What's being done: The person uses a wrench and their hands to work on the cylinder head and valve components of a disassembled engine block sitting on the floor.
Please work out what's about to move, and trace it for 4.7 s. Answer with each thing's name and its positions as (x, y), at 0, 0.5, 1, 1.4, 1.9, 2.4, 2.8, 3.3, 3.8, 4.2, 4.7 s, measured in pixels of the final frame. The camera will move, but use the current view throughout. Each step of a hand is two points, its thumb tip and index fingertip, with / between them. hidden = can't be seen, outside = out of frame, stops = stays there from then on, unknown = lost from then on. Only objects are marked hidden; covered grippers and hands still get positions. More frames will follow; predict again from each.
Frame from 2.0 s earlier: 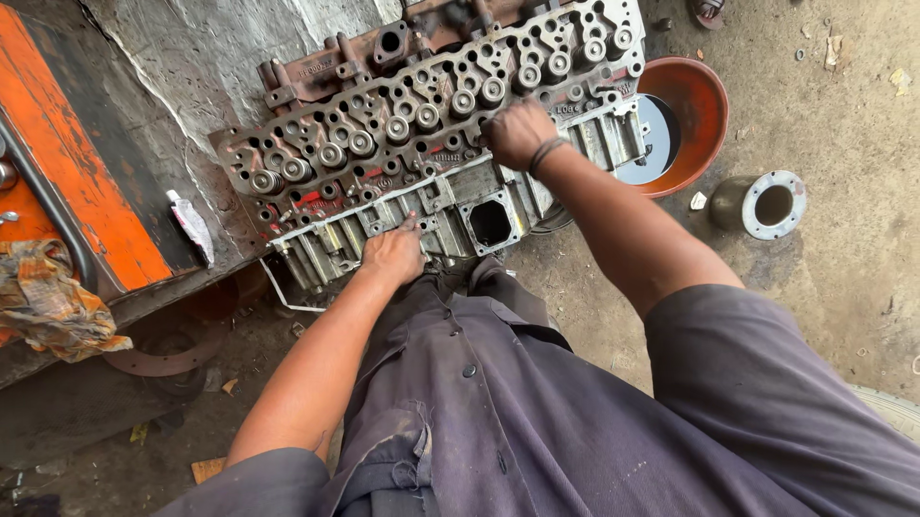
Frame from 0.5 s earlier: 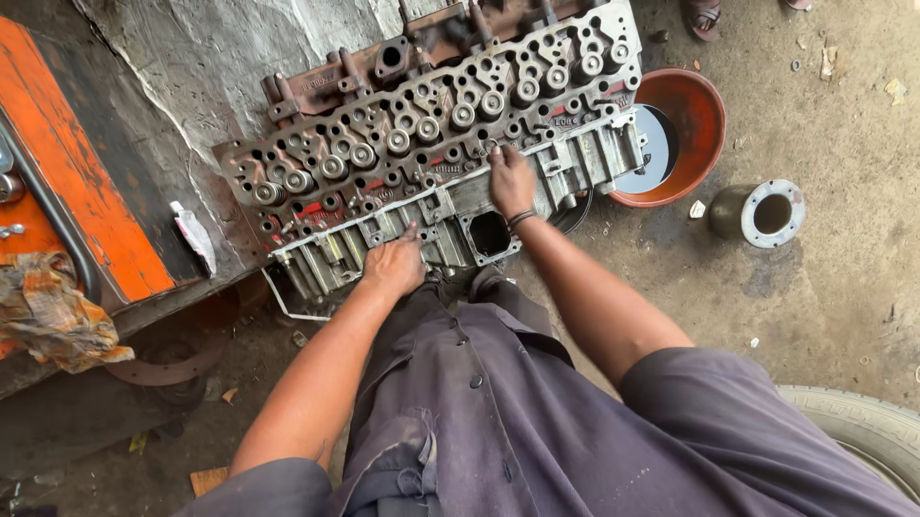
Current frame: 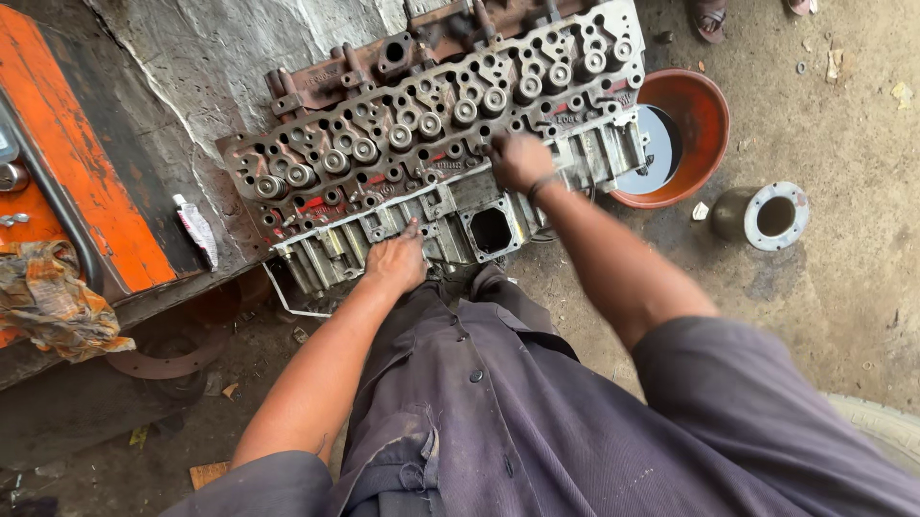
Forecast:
long steel ring spanner: hidden (539, 171) (542, 175) (538, 181) (541, 179) (543, 177) (542, 177) (542, 174) (517, 192) (501, 207) (508, 201)
left hand: (415, 266)/(421, 234) (414, 264)/(418, 238) (413, 265)/(417, 240) (411, 265)/(412, 236) (413, 265)/(417, 236) (414, 265)/(416, 243) (413, 259)/(418, 237) (414, 260)/(412, 241) (430, 222)/(429, 227) stops
right hand: (488, 146)/(495, 154) (494, 142)/(498, 148) (486, 145)/(489, 154) (493, 145)/(491, 156) (487, 143)/(499, 156) (496, 163)/(506, 162) (517, 171)/(533, 173) (526, 174)/(546, 180) (510, 190)/(526, 208) (495, 203)/(499, 229) (509, 190)/(507, 210)

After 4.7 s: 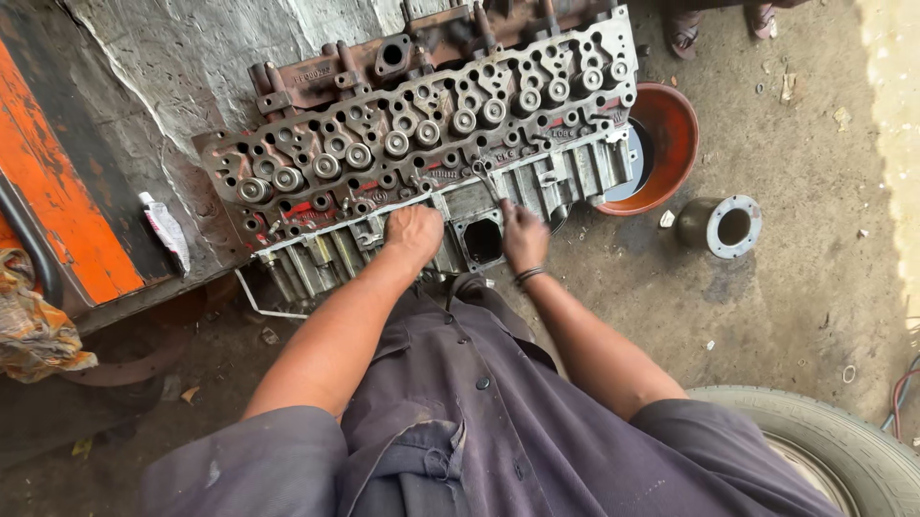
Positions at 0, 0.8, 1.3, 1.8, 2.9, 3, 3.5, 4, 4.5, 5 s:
long steel ring spanner: (505, 208) (538, 161) (538, 161) (537, 160) (539, 165) (539, 168) (544, 187) (535, 195) stops
short open-end spanner: hidden hidden hidden hidden hidden hidden hidden hidden (452, 202) (495, 223)
small steel hex nut: (480, 167) (488, 160) (491, 159) (491, 158) (494, 159) (495, 158) (499, 158) (504, 151) stops
left hand: (424, 231)/(425, 236) (423, 231)/(424, 233) (425, 228)/(425, 229) (422, 229)/(420, 234) (425, 228)/(425, 233) (426, 228)/(426, 233) (431, 227)/(431, 232) (438, 224)/(438, 225) (457, 211)/(449, 202) (496, 204)/(500, 199)
right hand: (507, 197)/(503, 217) (523, 159)/(554, 172) (525, 161)/(551, 171) (526, 160)/(551, 171) (522, 170)/(549, 174) (523, 172)/(548, 178) (523, 182)/(547, 195) (520, 187)/(537, 207) (521, 190)/(532, 204) (528, 192)/(530, 203)

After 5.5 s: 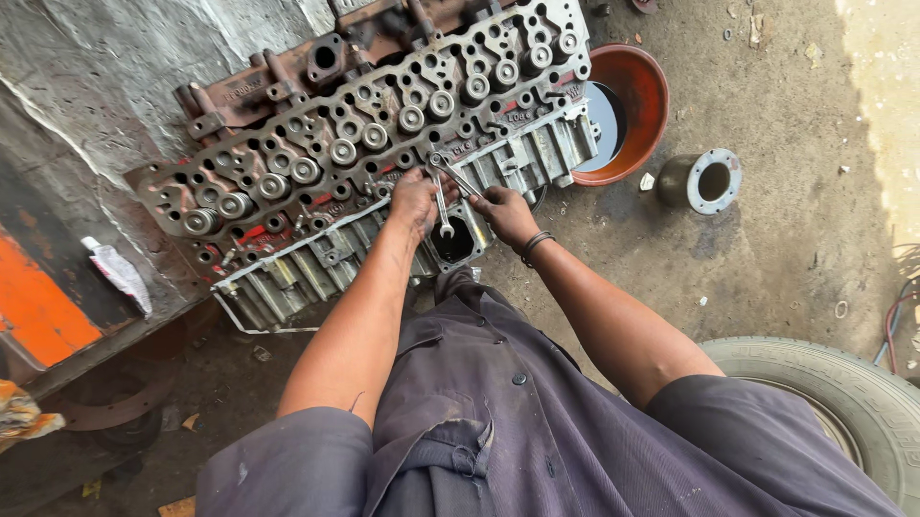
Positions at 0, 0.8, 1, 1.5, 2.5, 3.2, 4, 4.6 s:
long steel ring spanner: (476, 194) (461, 194) (467, 186) (455, 207) (436, 195) (437, 191) (488, 179) (393, 208)
short open-end spanner: (441, 203) (423, 196) (423, 188) (431, 193) (427, 191) (425, 189) (436, 167) (383, 209)
left hand: (438, 183)/(438, 168) (419, 167)/(413, 150) (415, 170)/(414, 148) (429, 169)/(423, 140) (427, 156)/(433, 135) (440, 163)/(444, 171) (452, 171)/(448, 176) (386, 166)/(389, 174)
right hand: (472, 198)/(478, 206) (463, 195)/(468, 208) (471, 192)/(472, 209) (454, 208)/(449, 224) (435, 201)/(424, 215) (440, 199)/(425, 232) (490, 184)/(500, 209) (435, 159)/(453, 166)

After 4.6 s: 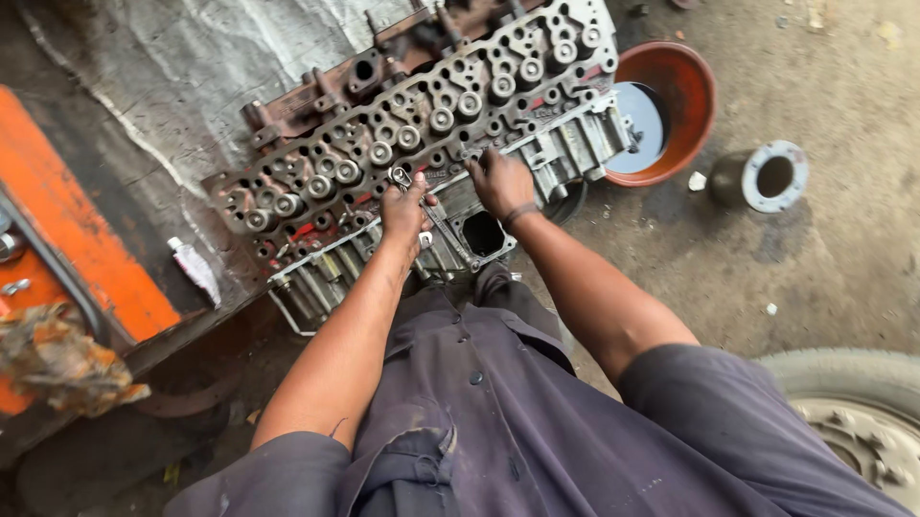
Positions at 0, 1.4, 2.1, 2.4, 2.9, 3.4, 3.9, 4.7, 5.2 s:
long steel ring spanner: (428, 214) (416, 227) (413, 229) stops
left hand: (419, 175)/(424, 182) (410, 186)/(398, 202) stops
right hand: (465, 164)/(484, 169) (456, 158)/(477, 152) (450, 157)/(472, 160) (452, 157)/(469, 160) (468, 156)/(455, 150) (449, 162)/(470, 159) (453, 156)/(460, 152) (461, 146)/(463, 162) (450, 151)/(466, 163)

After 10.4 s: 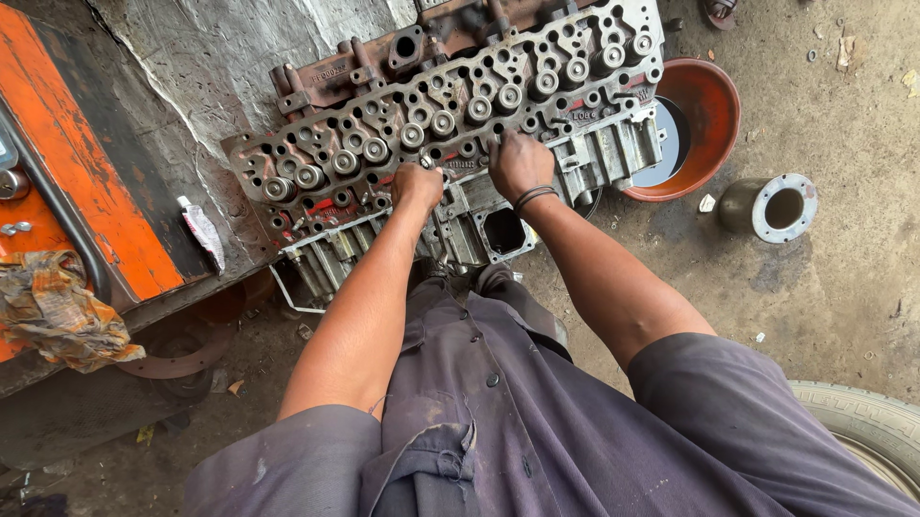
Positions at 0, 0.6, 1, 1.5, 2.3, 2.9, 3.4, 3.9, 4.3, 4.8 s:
long steel ring spanner: (434, 214) (436, 215) (434, 202) (429, 219) (467, 343) (436, 303) (382, 237) stops
small steel hex nut: hidden hidden hidden hidden (516, 340) (475, 290) (479, 205) (461, 189) stops
left hand: (441, 170)/(425, 184) (443, 169)/(427, 183) (455, 160)/(442, 177) (457, 192)/(437, 211) (490, 313)/(477, 311) (458, 274)/(445, 276) (400, 217)/(380, 225) (390, 229)/(390, 231) (389, 229)/(390, 228) (399, 201)/(385, 220)
right hand: (494, 142)/(505, 151) (493, 143)/(510, 144) (531, 213)/(549, 213) (601, 277)/(616, 281) (513, 359)/(519, 340) (475, 304)/(483, 287) (470, 210)/(478, 200) (456, 191)/(464, 180) (451, 185)/(468, 183) (447, 186)/(467, 187)

